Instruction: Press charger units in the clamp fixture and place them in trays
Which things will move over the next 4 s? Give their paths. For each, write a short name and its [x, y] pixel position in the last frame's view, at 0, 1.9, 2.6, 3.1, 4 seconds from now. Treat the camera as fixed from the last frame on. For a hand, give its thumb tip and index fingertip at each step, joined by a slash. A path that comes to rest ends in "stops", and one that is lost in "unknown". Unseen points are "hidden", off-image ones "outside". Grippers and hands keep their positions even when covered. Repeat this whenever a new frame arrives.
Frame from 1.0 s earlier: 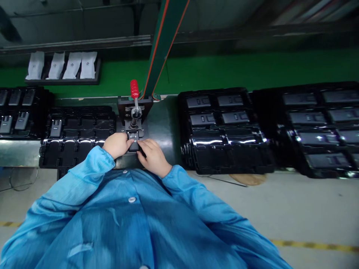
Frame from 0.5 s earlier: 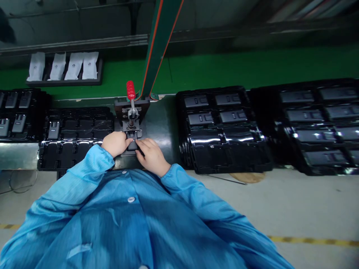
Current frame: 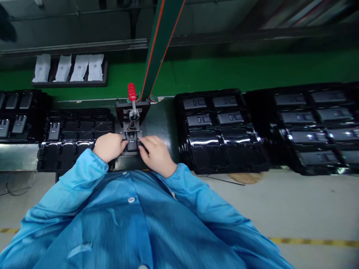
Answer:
dark gray charger unit: [132, 142] hidden [131, 141] [131, 144] [140, 175]

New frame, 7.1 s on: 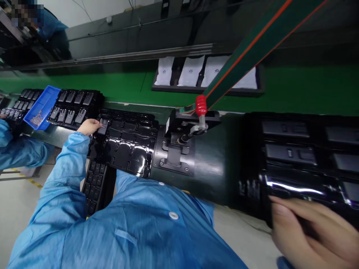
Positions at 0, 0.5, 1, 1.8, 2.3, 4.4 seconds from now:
dark gray charger unit: [103, 126] [122, 136] [170, 161] [179, 156] [181, 157] hidden
red-handled clamp lever: [201, 105] [201, 105] [201, 105] [201, 105] [201, 105] [214, 152]
left hand: [104, 125]/[99, 127] [119, 134]/[115, 136] [166, 157]/[160, 159] [174, 156]/[165, 158] [173, 164]/[167, 160] unknown
right hand: [271, 203]/[267, 200] [172, 181]/[168, 175] [170, 176]/[167, 164] [180, 169]/[177, 159] [215, 154]/[212, 144] [211, 154]/[200, 147]

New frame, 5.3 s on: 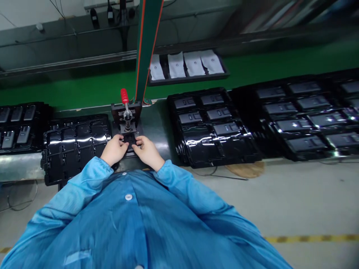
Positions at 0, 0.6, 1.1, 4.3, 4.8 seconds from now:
dark gray charger unit: [130, 142] [135, 157] [142, 164] hidden hidden
left hand: [128, 144]/[125, 139] [134, 155]/[129, 148] [138, 162]/[134, 153] unknown
right hand: [133, 146]/[135, 140] [140, 159]/[141, 149] [145, 161]/[146, 153] unknown

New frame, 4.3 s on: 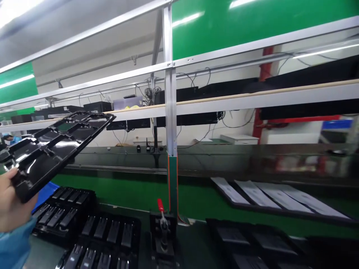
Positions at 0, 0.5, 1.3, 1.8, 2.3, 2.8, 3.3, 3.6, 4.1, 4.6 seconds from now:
dark gray charger unit: [121, 264] [121, 264] [121, 264] outside outside outside outside outside outside outside

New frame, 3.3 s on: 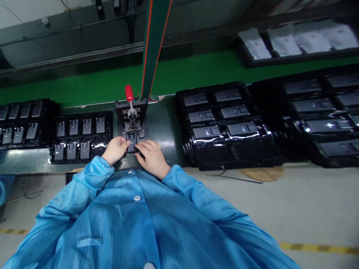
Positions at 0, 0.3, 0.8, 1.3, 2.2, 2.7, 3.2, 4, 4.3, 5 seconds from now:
dark gray charger unit: [132, 143] [134, 141] [134, 141] [136, 143] hidden hidden hidden [135, 140] [136, 141] [147, 160]
left hand: [132, 141]/[127, 145] [132, 140]/[128, 145] [133, 140]/[127, 148] [111, 120]/[110, 127] [158, 154]/[155, 147] unknown
right hand: [136, 154]/[134, 147] [139, 151]/[136, 145] [141, 149]/[138, 144] [134, 94]/[139, 89] unknown

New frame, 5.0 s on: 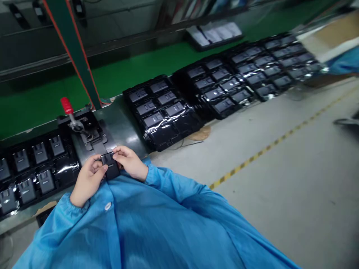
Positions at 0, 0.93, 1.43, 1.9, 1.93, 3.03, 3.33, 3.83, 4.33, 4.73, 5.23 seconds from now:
dark gray charger unit: [110, 165] [197, 121] [185, 123] [181, 125] stops
dark gray charger unit: [57, 146] [57, 146] [57, 146] [56, 145] [56, 145] [90, 155] [95, 154] [87, 159] [84, 162] [84, 162] [88, 165]
left hand: [108, 165]/[103, 157] [127, 168]/[125, 160] [89, 171]/[88, 166] [60, 149]/[54, 150] [62, 148]/[55, 149] [90, 155]/[88, 160] [95, 154]/[92, 160] [86, 159]/[83, 166] [83, 161]/[80, 168] [84, 162]/[81, 168] [88, 164]/[85, 171]
right hand: [112, 156]/[113, 154] [201, 117]/[203, 118] [192, 124]/[193, 125] unknown

